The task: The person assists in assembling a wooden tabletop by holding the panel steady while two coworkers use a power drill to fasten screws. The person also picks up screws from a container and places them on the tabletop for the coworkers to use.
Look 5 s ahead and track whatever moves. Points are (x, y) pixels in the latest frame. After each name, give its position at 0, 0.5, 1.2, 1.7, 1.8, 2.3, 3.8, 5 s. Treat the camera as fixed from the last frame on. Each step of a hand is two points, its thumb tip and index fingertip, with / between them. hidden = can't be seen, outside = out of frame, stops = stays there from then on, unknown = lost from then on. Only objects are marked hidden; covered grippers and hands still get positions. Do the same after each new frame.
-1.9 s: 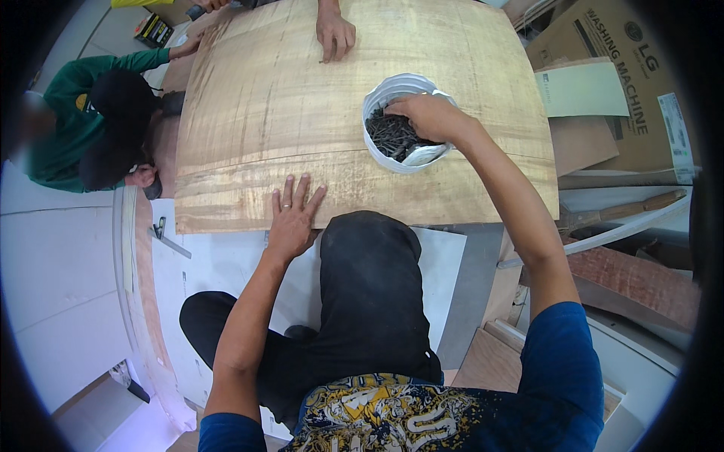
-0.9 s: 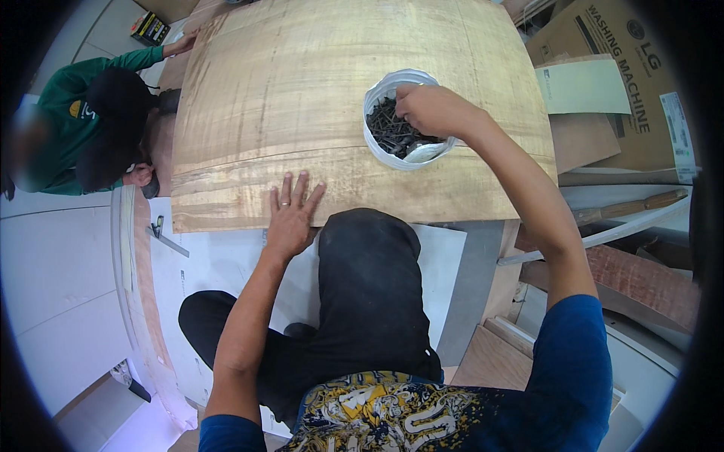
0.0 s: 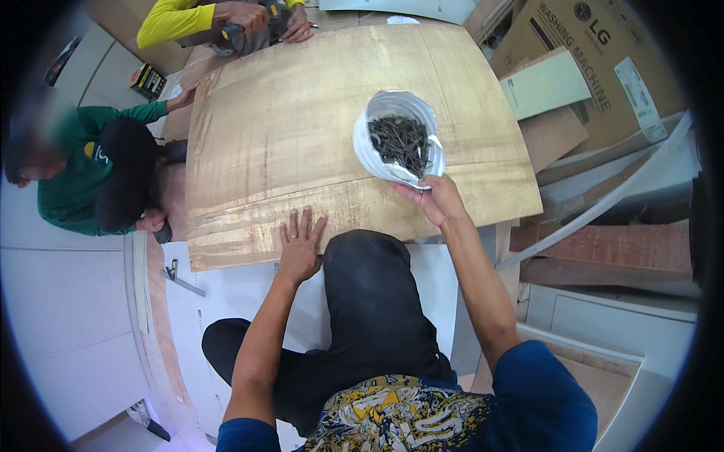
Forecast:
white plastic container of screws: (398, 140) (411, 156) stops
black screw: hidden hidden hidden (409, 132) (410, 131) hidden (272, 110) (272, 110)
right hand: (420, 183)/(410, 163) (445, 155)/(442, 156) (395, 138)/(398, 140) (406, 127)/(403, 134) (405, 123)/(404, 131) (373, 89)/(378, 92) (397, 139)/(396, 138) (408, 150)/(405, 151)

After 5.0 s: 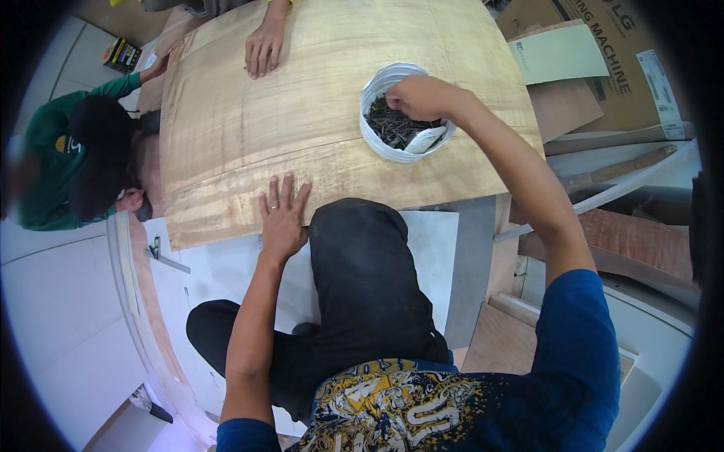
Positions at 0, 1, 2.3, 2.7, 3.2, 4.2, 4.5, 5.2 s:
right hand: (404, 108)/(400, 109) (367, 60)/(376, 68) (379, 121)/(367, 123) (376, 123)/(372, 123) (391, 93)/(392, 95) (375, 118)/(374, 117) (381, 122)/(379, 122) (411, 132)/(408, 127)

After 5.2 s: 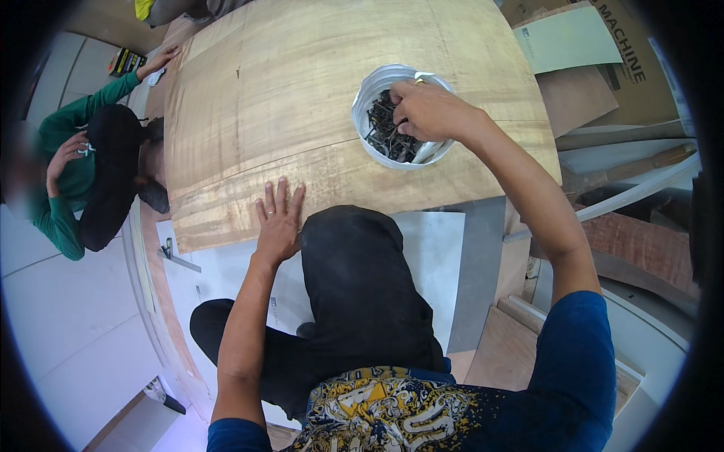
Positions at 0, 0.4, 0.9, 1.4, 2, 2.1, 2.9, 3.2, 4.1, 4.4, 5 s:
black screw: hidden hidden hidden hidden (393, 85) (390, 77) (272, 77) stops
right hand: (405, 131)/(402, 125) (391, 129)/(387, 121) (393, 113)/(387, 109) (384, 112)/(380, 108) (390, 81)/(387, 90) (388, 73)/(387, 83) (387, 109)/(385, 107) (390, 112)/(387, 110) (382, 113)/(387, 108) (384, 122)/(384, 118) (354, 54)/(366, 62)

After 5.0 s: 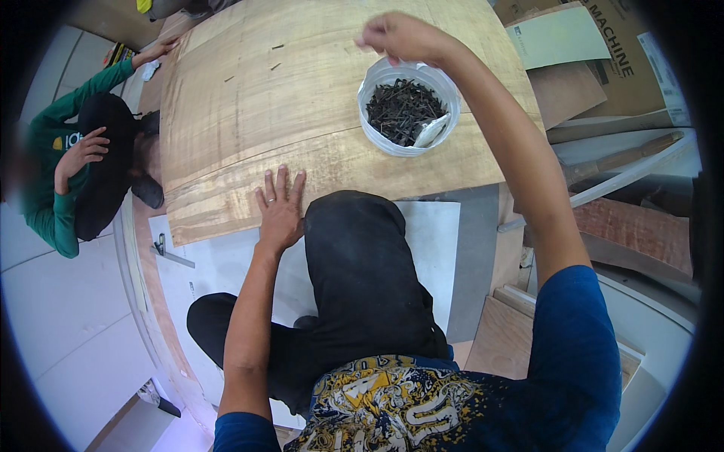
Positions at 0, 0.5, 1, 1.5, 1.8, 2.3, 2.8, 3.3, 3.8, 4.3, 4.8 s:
black screw: (361, 44) (296, 67) stops
black screw: hidden hidden hidden (379, 106) (360, 74) (336, 61) stops
right hand: (359, 46)/(370, 53) (379, 113)/(381, 106) (382, 110)/(380, 105) (383, 108)/(382, 108) (363, 70)/(363, 74) (379, 89)/(375, 85) (386, 108)/(384, 107) (400, 101)/(400, 99) (383, 96)/(378, 94) (397, 108)/(386, 111) (375, 107)/(377, 106)

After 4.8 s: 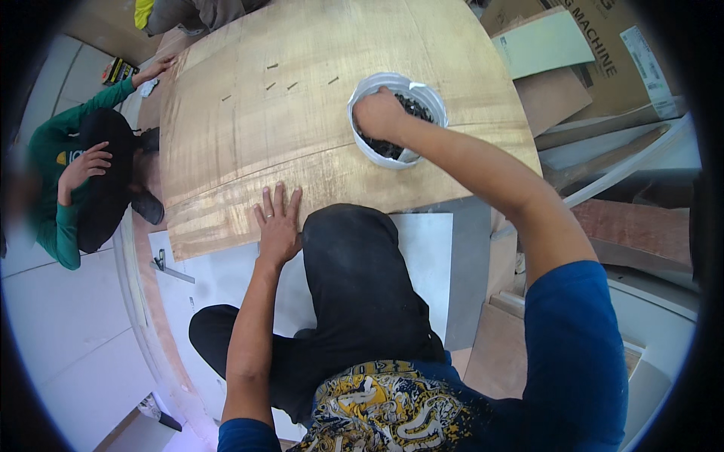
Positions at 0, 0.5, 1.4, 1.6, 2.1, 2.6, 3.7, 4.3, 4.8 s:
black screw: hidden hidden hidden hidden hidden hidden (278, 95) (250, 128) (250, 128)
right hand: (368, 123)/(370, 122) (373, 124)/(377, 124) (382, 111)/(380, 110) (378, 124)/(376, 121) (386, 129)/(385, 126) (390, 111)/(389, 111) (370, 65)/(371, 67) (393, 109)/(388, 108) (397, 117)/(388, 114)

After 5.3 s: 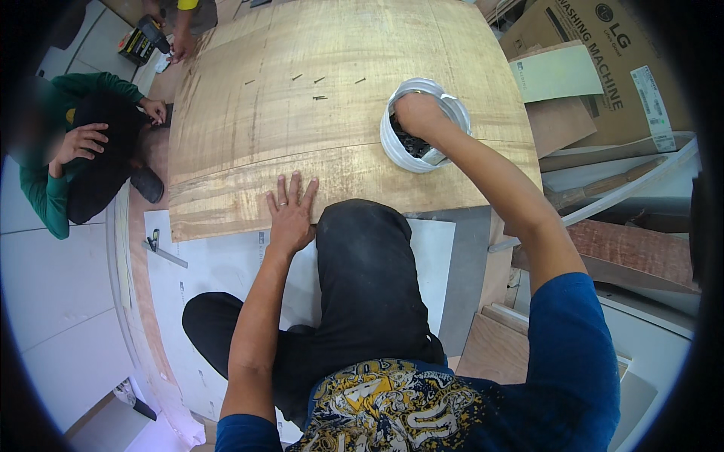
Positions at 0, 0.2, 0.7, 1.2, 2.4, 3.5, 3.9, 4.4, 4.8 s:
black screw: hidden hidden hidden (415, 85) (322, 54) stops
small bunch of black screws: hidden hidden hidden hidden hidden (395, 52) (345, 13) (348, 52) (348, 52)
right hand: (406, 112)/(408, 114) (404, 113)/(406, 115) (406, 115)/(406, 114) (418, 80)/(410, 86) (399, 122)/(399, 123) (402, 52)/(392, 55) (350, 3)/(348, 5) (354, 21)/(350, 22) (359, 28)/(357, 26)

